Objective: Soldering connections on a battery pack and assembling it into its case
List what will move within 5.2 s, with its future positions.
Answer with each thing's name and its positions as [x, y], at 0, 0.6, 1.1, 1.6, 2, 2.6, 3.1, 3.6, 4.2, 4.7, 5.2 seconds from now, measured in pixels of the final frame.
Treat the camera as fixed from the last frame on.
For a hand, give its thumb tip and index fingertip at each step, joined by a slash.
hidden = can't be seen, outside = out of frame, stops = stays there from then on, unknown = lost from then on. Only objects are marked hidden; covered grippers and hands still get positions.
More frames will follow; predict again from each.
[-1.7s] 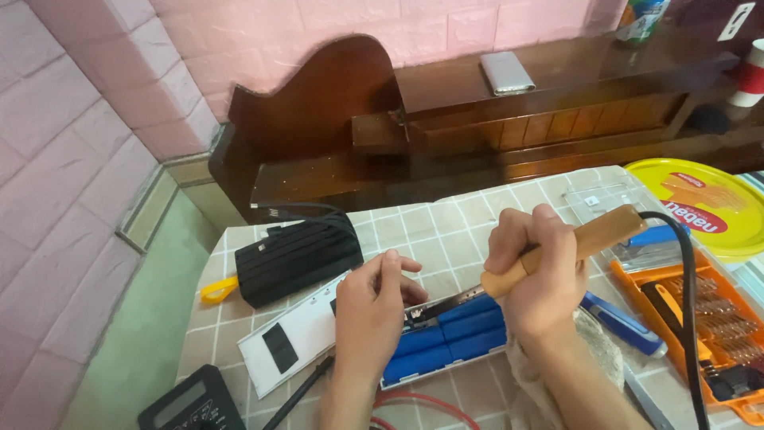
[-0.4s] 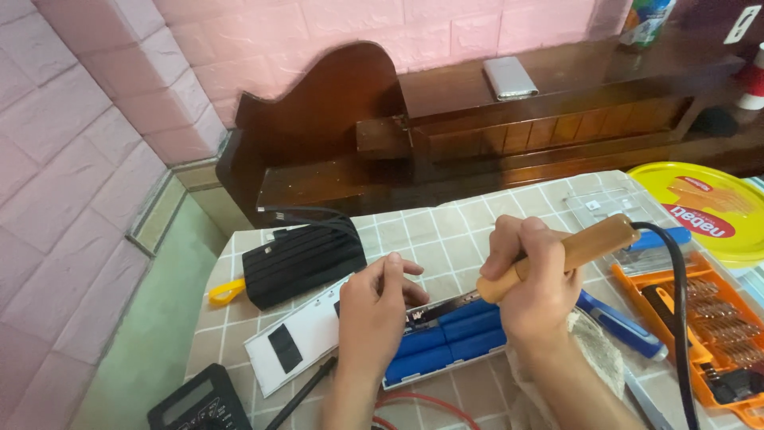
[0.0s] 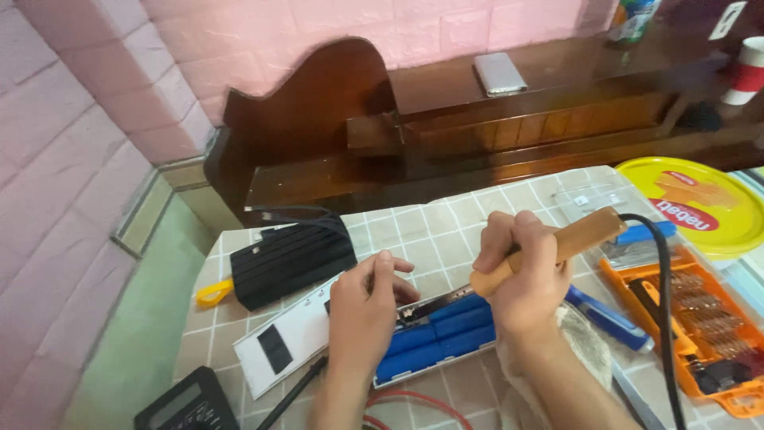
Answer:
right hand: [523, 220]/[495, 272] [523, 205]/[506, 257] [522, 216]/[505, 270] [507, 235]/[484, 281] [521, 212]/[510, 258] [524, 216]/[509, 262] [522, 219]/[506, 266] [521, 217]/[504, 264] [527, 213]/[510, 259] [520, 218]/[503, 264] [518, 224]/[499, 274]

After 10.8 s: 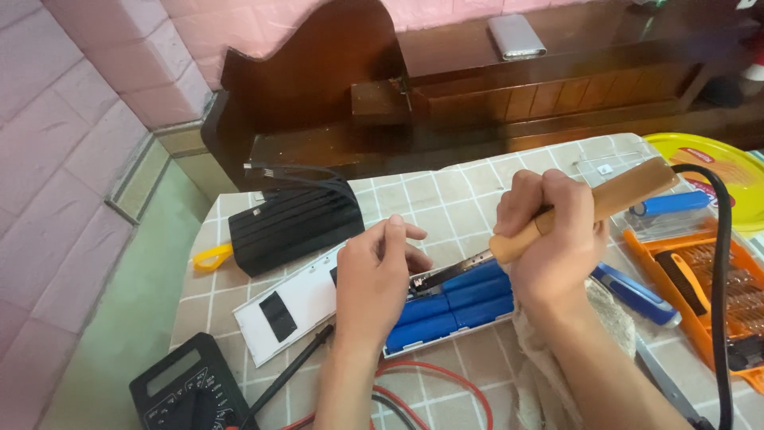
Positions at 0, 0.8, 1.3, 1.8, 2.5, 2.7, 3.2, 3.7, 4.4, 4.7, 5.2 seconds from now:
left hand: [395, 218]/[426, 236] [396, 218]/[428, 236] [396, 218]/[426, 236] [396, 218]/[428, 237] [397, 217]/[427, 235] [395, 217]/[427, 235] [379, 216]/[423, 233] stops
right hand: [543, 173]/[524, 232] [544, 174]/[525, 233] [545, 174]/[524, 232] [542, 174]/[526, 233] [547, 170]/[527, 230] [561, 162]/[533, 226] [554, 163]/[519, 230] [548, 164]/[512, 233] stops

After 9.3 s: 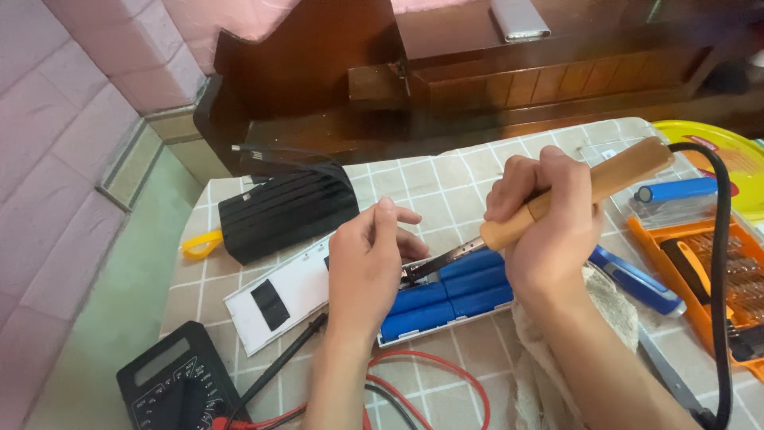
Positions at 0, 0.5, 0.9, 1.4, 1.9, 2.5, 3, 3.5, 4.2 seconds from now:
wooden-handled soldering iron: [536, 208] [536, 208] [537, 209] [536, 210] [534, 210] [557, 200] [578, 189] [618, 157] [528, 4]
right hand: [545, 146]/[513, 217] [542, 150]/[515, 216] [539, 151]/[513, 215] [538, 152]/[512, 216] [539, 149]/[510, 214] [583, 141]/[540, 206] [617, 133]/[578, 189] [697, 137]/[595, 157] [490, 98]/[465, 75]

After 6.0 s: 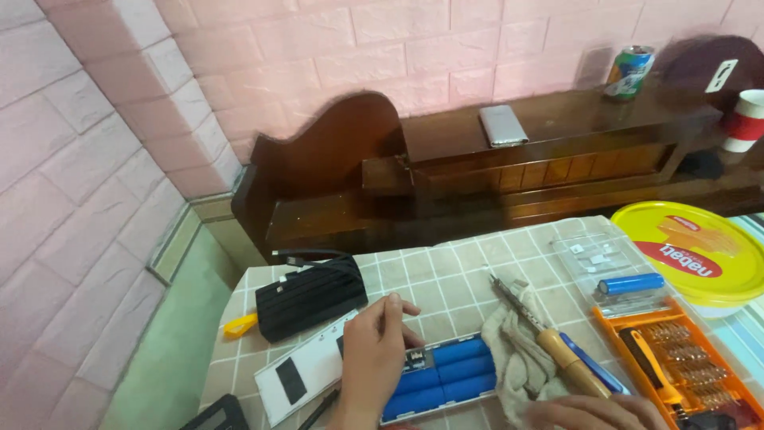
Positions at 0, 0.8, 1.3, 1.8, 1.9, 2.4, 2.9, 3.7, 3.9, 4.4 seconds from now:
white plastic case cover: [316, 365] [295, 370] [271, 385] [556, 307] [537, 307] [403, 350] [409, 355] [418, 351] [438, 327] [459, 313]
blue battery pack in white case: [432, 377] [432, 377] [432, 377] [413, 363] [410, 357] [398, 378] [404, 354] [410, 379] [408, 367] [432, 354]
off-white rag: [523, 358] [523, 358] [523, 358] [523, 358] [523, 358] [523, 358] [565, 381] [545, 402] stops
left hand: [395, 296]/[422, 318] [406, 301]/[422, 325] [438, 322]/[430, 324] [461, 409]/[430, 331] [455, 399]/[419, 319] [379, 313]/[380, 291] [456, 393]/[413, 330] [449, 393]/[406, 308] [422, 417]/[373, 305] [433, 400]/[393, 335]

